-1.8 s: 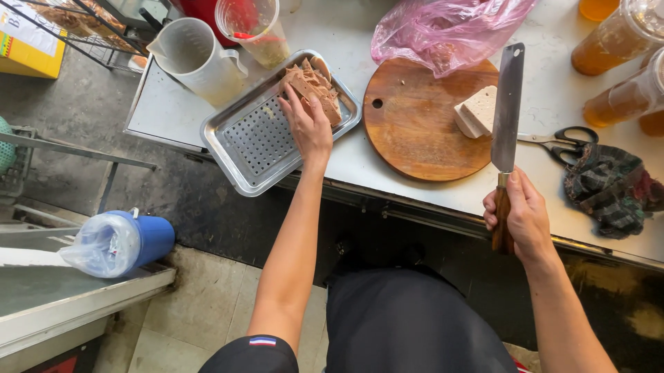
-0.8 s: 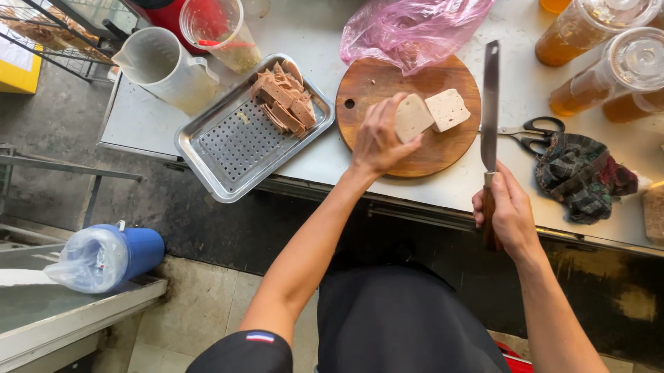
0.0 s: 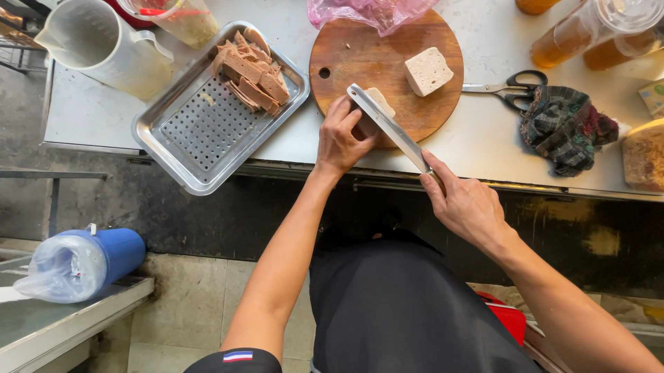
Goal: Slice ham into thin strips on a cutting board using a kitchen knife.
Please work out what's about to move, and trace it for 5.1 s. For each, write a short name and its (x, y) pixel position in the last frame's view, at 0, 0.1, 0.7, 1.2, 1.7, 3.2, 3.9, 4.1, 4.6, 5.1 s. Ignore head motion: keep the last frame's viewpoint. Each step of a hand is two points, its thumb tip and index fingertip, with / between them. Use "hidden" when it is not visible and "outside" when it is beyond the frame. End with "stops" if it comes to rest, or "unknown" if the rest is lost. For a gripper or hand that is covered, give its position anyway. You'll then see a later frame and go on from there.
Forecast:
kitchen knife with wooden handle: (409, 148) (407, 148) (391, 119) (411, 153) (404, 142) (404, 148) (402, 147) (385, 119) (403, 152) (395, 146)
pale square ham block: (371, 110) (371, 109) (366, 107) (366, 115) (363, 111) (361, 116) stops
left hand: (378, 131)/(366, 108) (378, 131)/(366, 107) (377, 133)/(364, 106) (376, 128)/(362, 105) (376, 131)/(360, 105) (371, 133)/(356, 103) stops
right hand: (424, 179)/(426, 151) (422, 177)/(424, 150) (408, 146)/(409, 121) (431, 185)/(430, 159) (426, 173)/(424, 147) (427, 178)/(423, 155) (425, 177)/(421, 154) (407, 143)/(403, 127) (428, 183)/(424, 161) (421, 177)/(417, 154)

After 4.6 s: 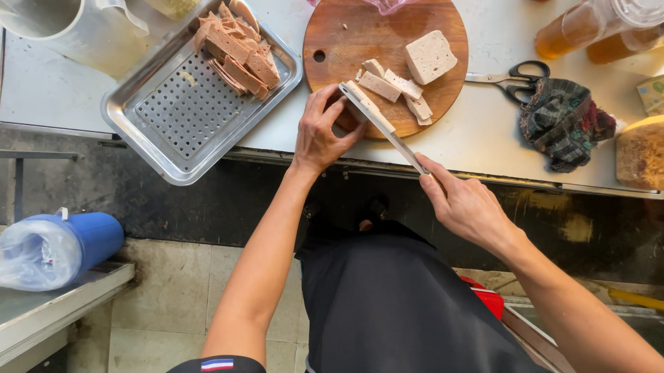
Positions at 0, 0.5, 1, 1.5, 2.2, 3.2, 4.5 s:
kitchen knife with wooden handle: (400, 146) (393, 140) (379, 115) (394, 143) (391, 142) (378, 127) (415, 125)
pale square ham block: (358, 108) (356, 105) (358, 102) (356, 108) (358, 107) (356, 99) (392, 80)
left hand: (365, 123)/(349, 93) (364, 121)/(348, 93) (361, 126)/(344, 97) (359, 125)/(344, 96) (357, 125)/(342, 96) (355, 125)/(339, 95) (381, 87)/(387, 85)
right hand: (425, 181)/(421, 156) (419, 175)/(414, 150) (402, 143)/(396, 123) (419, 175)/(413, 151) (417, 172)/(410, 151) (405, 156)/(398, 141) (427, 163)/(428, 133)

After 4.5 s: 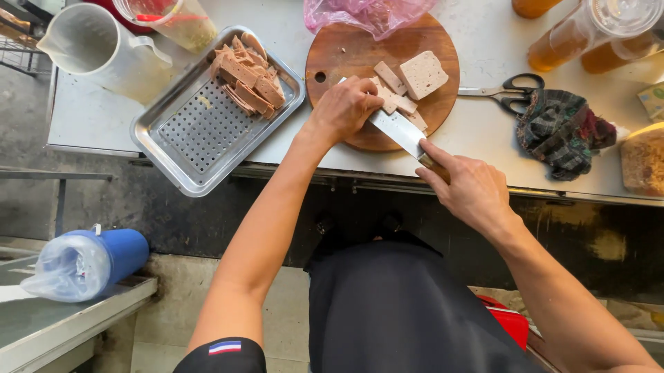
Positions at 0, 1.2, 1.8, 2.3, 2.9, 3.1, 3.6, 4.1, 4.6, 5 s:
kitchen knife with wooden handle: (407, 137) (487, 156) (445, 138) (439, 154) (370, 159) (287, 145) (346, 123) (484, 122) (426, 106) (404, 133)
pale square ham block: (386, 97) (395, 101) (392, 93) (378, 104) (325, 82) (237, 100) (216, 117) (217, 108) stops
pale rounded ham block: (423, 75) (424, 73) (418, 46) (418, 46) (418, 46) (418, 46) (418, 46) (426, 54) (379, 101) (374, 97)
left hand: (374, 104)/(380, 102) (422, 69)/(421, 52) (385, 27)/(377, 14) (381, 89)/(356, 67) (343, 92)/(336, 71) (241, 89)/(229, 73) (246, 66)/(231, 51) (434, 71)/(438, 45) (386, 119)/(376, 89) (376, 118)/(368, 96)
right hand: (420, 172)/(420, 144) (496, 188)/(489, 166) (460, 167)/(457, 150) (461, 172)/(439, 165) (391, 170)/(378, 182) (308, 149)/(309, 166) (374, 135)/(360, 149) (503, 147)/(482, 153) (430, 153)/(441, 113) (415, 167)/(419, 140)

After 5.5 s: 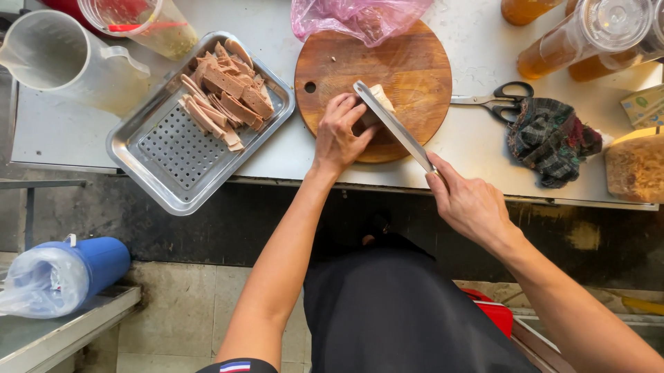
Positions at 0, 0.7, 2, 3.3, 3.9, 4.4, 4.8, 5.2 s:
kitchen knife with wooden handle: (414, 148) (412, 147) (391, 126) (386, 126) (385, 128) (400, 147) (402, 154) (376, 123)
pale rounded ham block: (375, 106) (374, 109) (368, 102) (365, 103) (361, 106) (362, 114) (364, 114) (359, 108)
left hand: (374, 129)/(365, 105) (370, 126)/(363, 105) (367, 127)/(359, 105) (360, 128)/(353, 107) stops
right hand: (429, 178)/(428, 152) (432, 176)/(427, 153) (413, 153)/(409, 134) (410, 154)/(406, 134) (410, 153)/(405, 134) (426, 180)/(422, 159) (428, 187)/(422, 165) (400, 148)/(394, 134)

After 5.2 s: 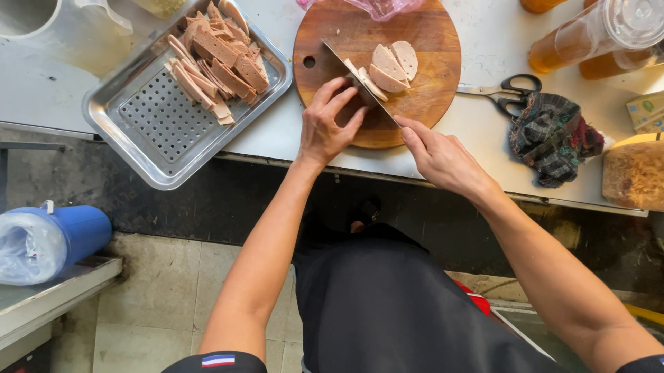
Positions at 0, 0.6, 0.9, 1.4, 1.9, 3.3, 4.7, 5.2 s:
kitchen knife with wooden handle: (381, 106) (389, 121) (392, 125) (410, 121) (433, 112) (253, 155) (541, 56) (538, 61)
pale rounded ham block: (363, 88) (363, 96) (366, 95) (357, 86) (412, 63) (190, 90) (216, 63) (216, 63)
pink plastic bag: (363, 6) (363, 6) (363, 6) (363, 6) (363, 6) (363, 6) outside outside
left hand: (362, 110)/(354, 87) (359, 107)/(353, 87) (360, 108)/(352, 87) (364, 105)/(354, 83) (400, 85)/(407, 80) (195, 76)/(176, 57) outside outside
right hand: (403, 133)/(398, 118) (418, 152)/(411, 138) (418, 155)/(414, 141) (429, 144)/(418, 132) (438, 152)/(443, 122) (285, 158)/(271, 150) (515, 105)/(530, 77) (515, 106)/(526, 80)

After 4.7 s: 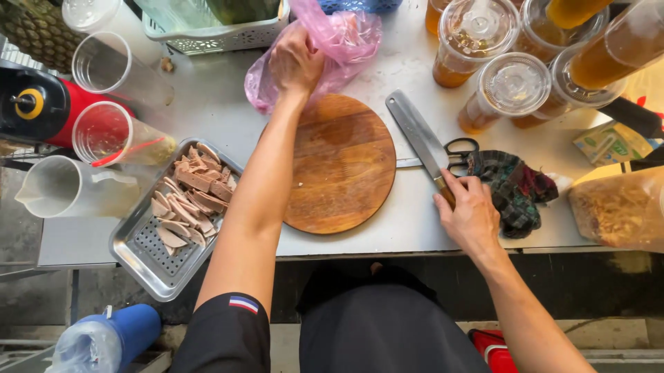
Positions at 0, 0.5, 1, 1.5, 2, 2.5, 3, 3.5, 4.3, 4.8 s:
pink plastic bag: (316, 57) (318, 50) (312, 70) (265, 116) (329, 61) (308, 89) stops
orange-skinned ham roll: hidden hidden hidden (259, 124) (234, 83) (313, 167) (329, 169) (335, 158) (317, 170) (303, 176)
clear plastic wrapper bag: hidden hidden hidden hidden (225, 92) (312, 181) (329, 166) (355, 126) (199, 110) (199, 110)
left hand: (317, 42)/(308, 45) (310, 40)/(306, 16) (316, 86)/(313, 64) (267, 140)/(244, 115) (233, 103)/(222, 71) (323, 185)/(310, 148) (289, 135)/(298, 119) (321, 184)/(314, 144) (336, 183)/(303, 152) (319, 197)/(299, 158)
right hand: (435, 198)/(442, 171) (436, 198)/(441, 173) (390, 169)/(398, 135) (315, 106)/(314, 93) (381, 50)/(379, 49) (336, 176)/(333, 135) (312, 180)/(335, 139) (396, 103)/(401, 79) (262, 74)/(300, 49) (438, 209)/(448, 171)

